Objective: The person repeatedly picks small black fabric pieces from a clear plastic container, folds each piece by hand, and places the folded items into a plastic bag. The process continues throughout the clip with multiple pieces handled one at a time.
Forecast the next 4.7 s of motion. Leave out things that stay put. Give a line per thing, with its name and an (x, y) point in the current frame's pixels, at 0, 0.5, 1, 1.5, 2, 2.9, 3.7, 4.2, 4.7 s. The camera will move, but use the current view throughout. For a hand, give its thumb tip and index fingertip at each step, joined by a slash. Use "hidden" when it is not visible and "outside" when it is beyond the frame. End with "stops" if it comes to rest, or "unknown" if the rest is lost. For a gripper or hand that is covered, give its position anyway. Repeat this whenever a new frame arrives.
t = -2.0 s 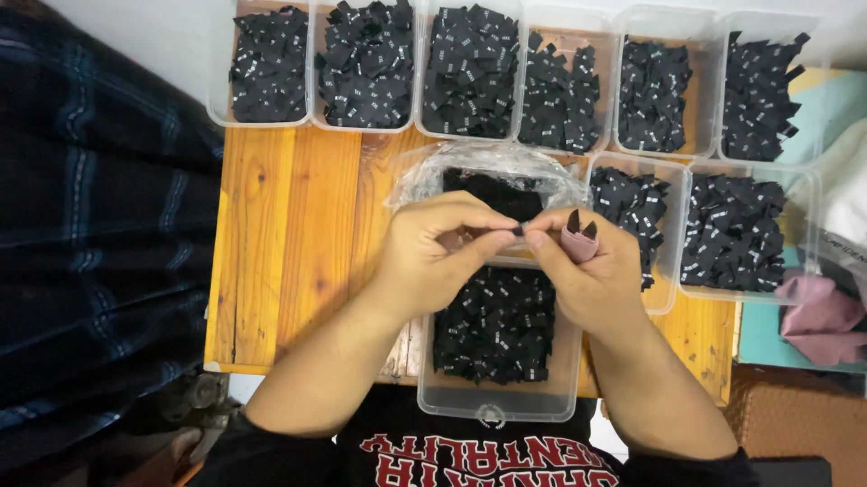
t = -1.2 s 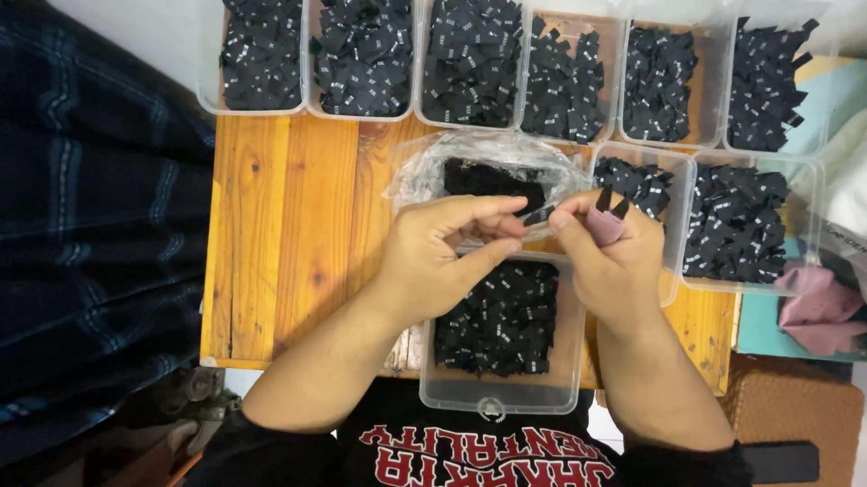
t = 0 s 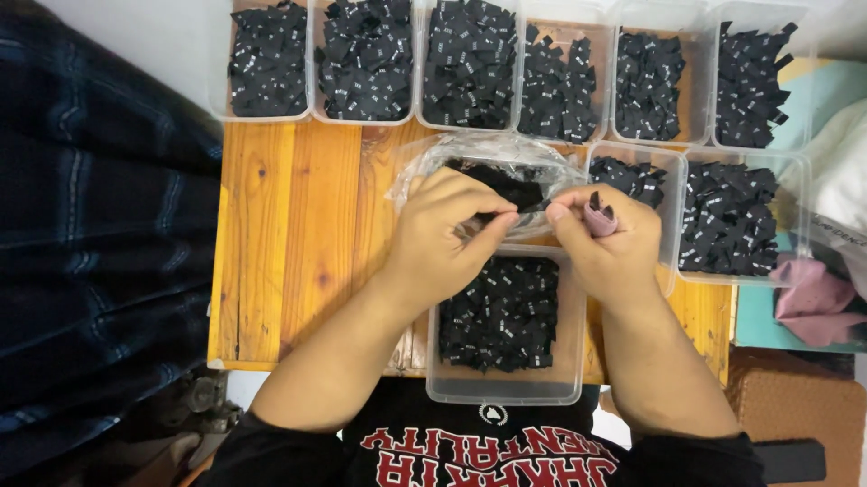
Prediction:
pink thread snips with black blades: (599, 218) (600, 216) (602, 209) (605, 212) (629, 195) (573, 216) hidden hidden (606, 274)
left hand: (517, 212)/(515, 213) (517, 211)/(514, 203) (504, 174)/(502, 184) (462, 96)/(460, 94) (501, 218)/(502, 214) (479, 277)/(474, 274) (495, 280)/(499, 263) (502, 296)/(498, 273) (506, 296)/(504, 275)
right hand: (552, 204)/(553, 206) (552, 203)/(553, 205) (557, 199)/(562, 187) (563, 198)/(565, 192) (600, 180)/(581, 182) (544, 198)/(529, 197) unknown

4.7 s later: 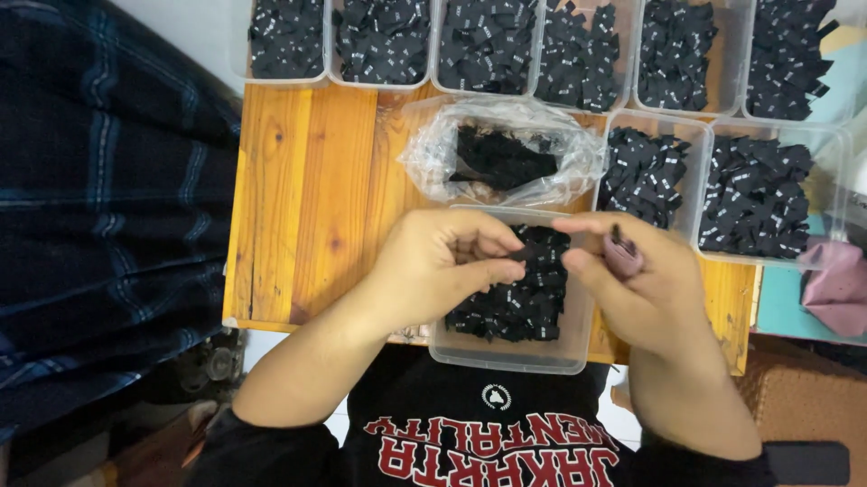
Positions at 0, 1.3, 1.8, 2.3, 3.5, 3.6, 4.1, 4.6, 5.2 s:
pink thread snips with black blades: (622, 253) (592, 190) (598, 191) (582, 204) (547, 218) (545, 218) stops
small black fabric label: (519, 254) (527, 196) (527, 197) (519, 199) (488, 178) (489, 179) (491, 187) stops
left hand: (520, 271)/(520, 250) (520, 201)/(519, 193) (510, 199)/(514, 194) (512, 200)/(510, 192) (486, 177)/(491, 171) (488, 178)/(492, 171) (494, 187)/(497, 182) stops
right hand: (571, 258)/(560, 230) (535, 187)/(535, 190) (548, 183)/(547, 193) (527, 197)/(529, 198) (530, 220)/(536, 188) (525, 220)/(533, 190) (526, 220)/(530, 199) stops

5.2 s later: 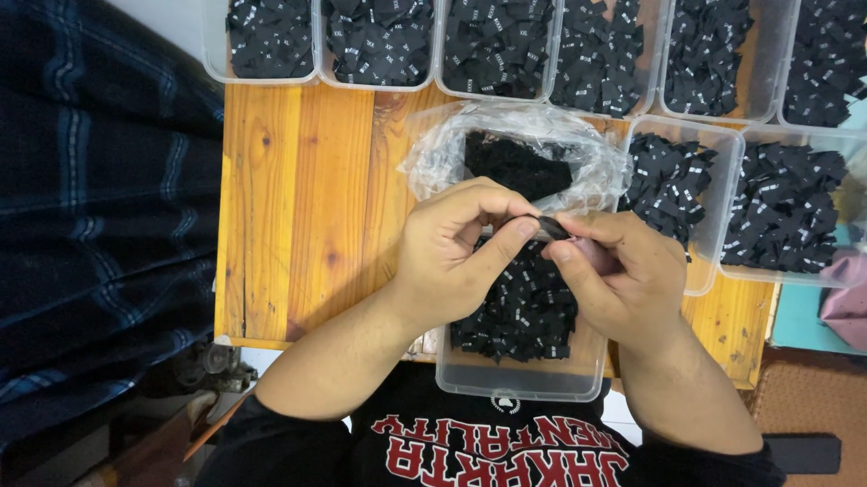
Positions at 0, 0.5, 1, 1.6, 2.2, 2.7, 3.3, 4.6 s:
pink thread snips with black blades: (580, 245) (579, 245) (590, 239) (591, 232) (606, 248) (613, 247) (611, 246) (580, 247)
small black fabric label: (528, 216) (529, 217) (528, 213) (514, 199) (548, 227) (557, 239) (560, 238) (530, 217)
left hand: (536, 215)/(537, 212) (536, 216)/(538, 215) (531, 211)/(535, 206) (500, 188)/(512, 174) (540, 226)/(541, 204) (551, 236)/(558, 228) (554, 234)/(559, 228) (527, 221)/(533, 205)
right hand: (560, 239)/(565, 219) (560, 239)/(563, 221) (570, 232)/(571, 216) (570, 226)/(574, 195) (561, 237)/(563, 229) (566, 237)/(568, 230) (561, 243)/(566, 239) (558, 254)/(570, 215)

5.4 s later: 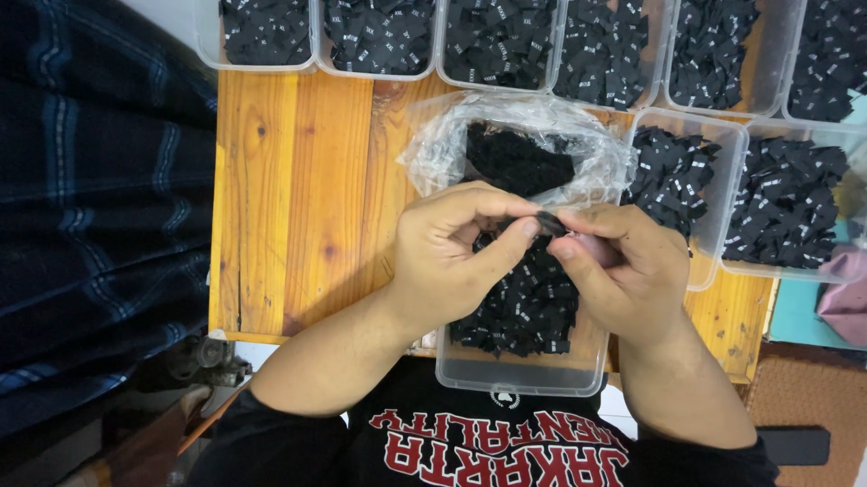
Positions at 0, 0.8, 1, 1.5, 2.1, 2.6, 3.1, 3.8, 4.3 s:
pink thread snips with black blades: (581, 241) (589, 240) (591, 230) (584, 220) (625, 228) (629, 201) (636, 199) (730, 86) (710, 84)
small black fabric label: (534, 216) (535, 216) (521, 197) (506, 181) (560, 221) (568, 189) (577, 184) hidden hidden
left hand: (539, 218)/(539, 205) (534, 219)/(538, 206) (518, 198)/(526, 185) (503, 183)/(510, 160) (551, 224)/(560, 200) (573, 259)/(573, 255) (507, 291)/(512, 300) (569, 274)/(581, 262) (572, 269)/(583, 250)
right hand: (559, 238)/(569, 217) (573, 232)/(576, 219) (570, 225)/(574, 208) (563, 215)/(567, 181) (578, 214)/(581, 208) (588, 188)/(592, 183) (595, 187)/(599, 181) (697, 75)/(699, 105) (679, 80)/(658, 82)

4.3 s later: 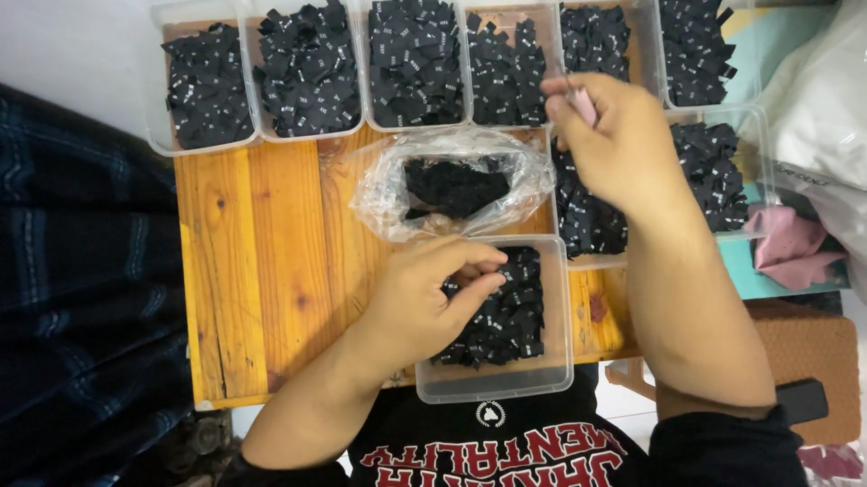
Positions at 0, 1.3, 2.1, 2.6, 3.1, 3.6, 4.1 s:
pink thread snips with black blades: (581, 104) (549, 269) (545, 268) (550, 263) (573, 241) (564, 251) (551, 256)
small black fabric label: hidden (489, 258) (494, 272) (495, 270) (506, 248) (497, 255) (492, 255)
left hand: (500, 281)/(505, 262) (484, 258)/(486, 270) (503, 275)/(486, 245) (508, 274)/(492, 250) (497, 266)/(486, 236) (500, 260)/(495, 239) (496, 256)/(493, 239)
right hand: (555, 106)/(542, 109) (495, 263)/(496, 258) (500, 271)/(495, 266) (498, 264)/(501, 269) (520, 237)/(521, 237) (508, 250)/(507, 250) (494, 255)/(497, 254)

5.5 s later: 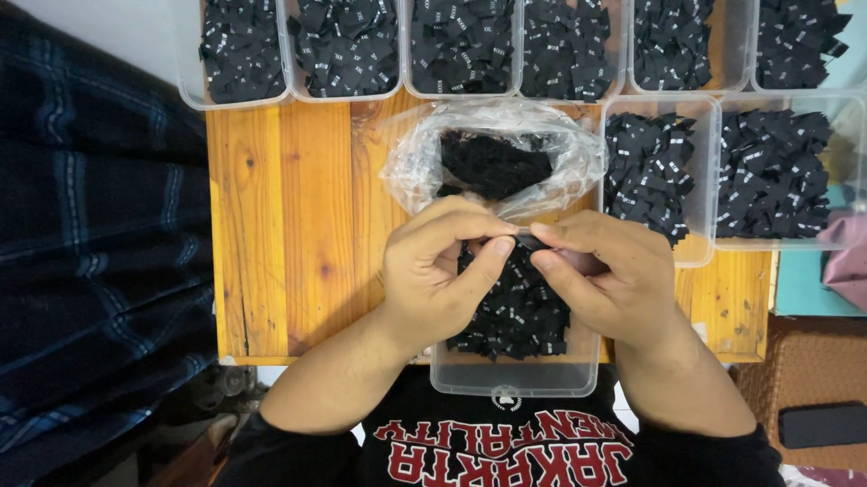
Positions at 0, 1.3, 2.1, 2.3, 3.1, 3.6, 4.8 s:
pink thread snips with black blades: (569, 256) (566, 258) (563, 253) (564, 254) (573, 235) (590, 221) (571, 259)
small black fabric label: (512, 235) (511, 240) (510, 237) (509, 234) (510, 225) (506, 220) (527, 246)
left hand: (513, 236)/(514, 231) (512, 238)/(514, 236) (508, 234)/(511, 237) (508, 232)/(510, 236) (505, 226)/(512, 214) (500, 229)/(507, 206) (529, 245)/(537, 226)
right hand: (540, 251)/(538, 237) (534, 255)/(533, 238) (534, 251)/(536, 236) (529, 247)/(531, 232) (553, 234)/(554, 210) (582, 224)/(586, 191) (526, 258)/(532, 250)

